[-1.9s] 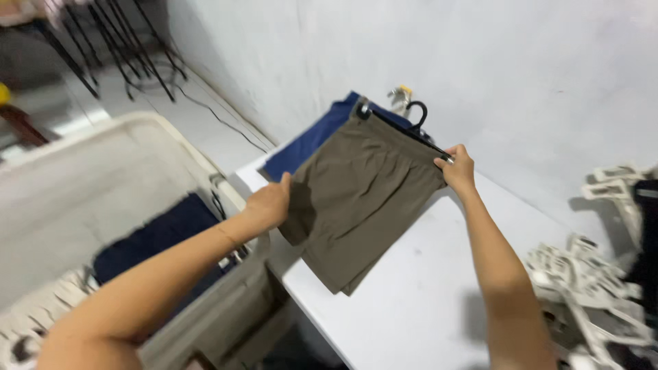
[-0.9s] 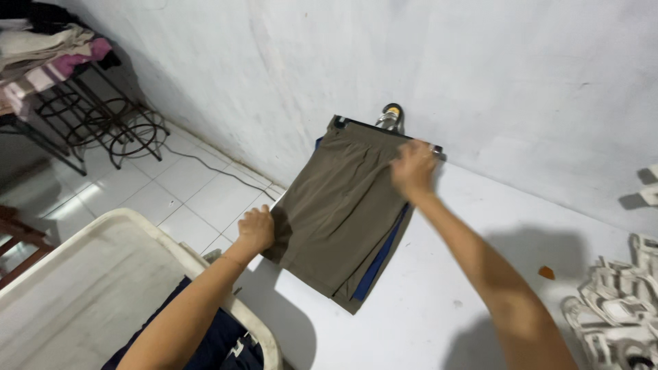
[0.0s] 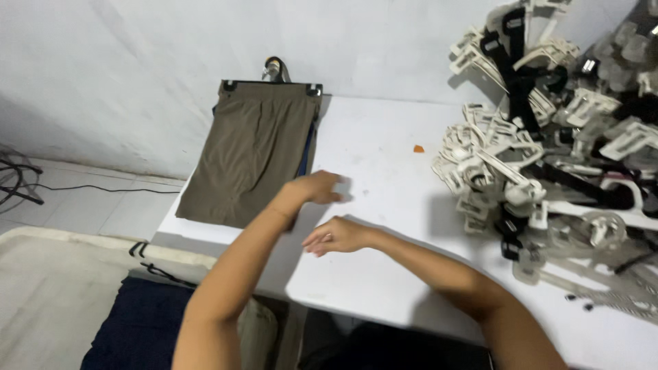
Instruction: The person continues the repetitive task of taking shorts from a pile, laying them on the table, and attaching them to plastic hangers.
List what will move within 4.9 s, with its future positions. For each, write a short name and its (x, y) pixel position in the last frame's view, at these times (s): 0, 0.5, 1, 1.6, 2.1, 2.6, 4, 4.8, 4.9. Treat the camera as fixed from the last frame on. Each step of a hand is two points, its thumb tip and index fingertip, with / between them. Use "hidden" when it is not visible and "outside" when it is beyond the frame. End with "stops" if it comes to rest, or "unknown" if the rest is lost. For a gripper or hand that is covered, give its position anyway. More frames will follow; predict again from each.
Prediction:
light lilac shorts: hidden outside outside outside outside outside (455, 267) (428, 243) (426, 240)
left hand: (343, 196)/(343, 182) (501, 271)/(501, 281) (600, 323)/(610, 337) outside outside outside (427, 232)/(439, 208) (381, 218)/(370, 184) (372, 189)/(373, 179)
right hand: (314, 255)/(304, 247) (452, 289)/(450, 287) (552, 335)/(563, 351) outside outside outside (471, 256)/(487, 270) (430, 223)/(423, 216) (450, 202)/(446, 193)

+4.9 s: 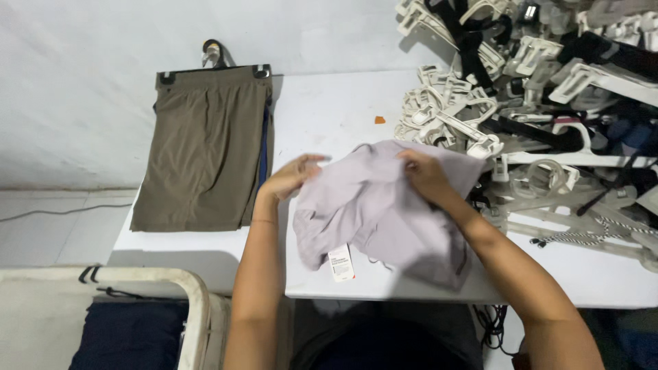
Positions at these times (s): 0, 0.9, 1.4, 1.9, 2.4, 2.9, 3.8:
light lilac shorts: (386, 209) (401, 199) (379, 193) (388, 187) (379, 215) (374, 229) (373, 192)
left hand: (321, 168)/(323, 157) (331, 189)/(329, 149) (295, 140)/(314, 140) (326, 152)/(315, 137) (288, 165)/(278, 135) (300, 187)/(286, 179) (289, 140)/(285, 135)
right hand: (401, 167)/(396, 159) (403, 161)/(407, 156) (416, 141)/(414, 143) (420, 132)/(429, 113) (438, 144)/(412, 157) (429, 208)/(436, 183) (428, 131)/(431, 120)

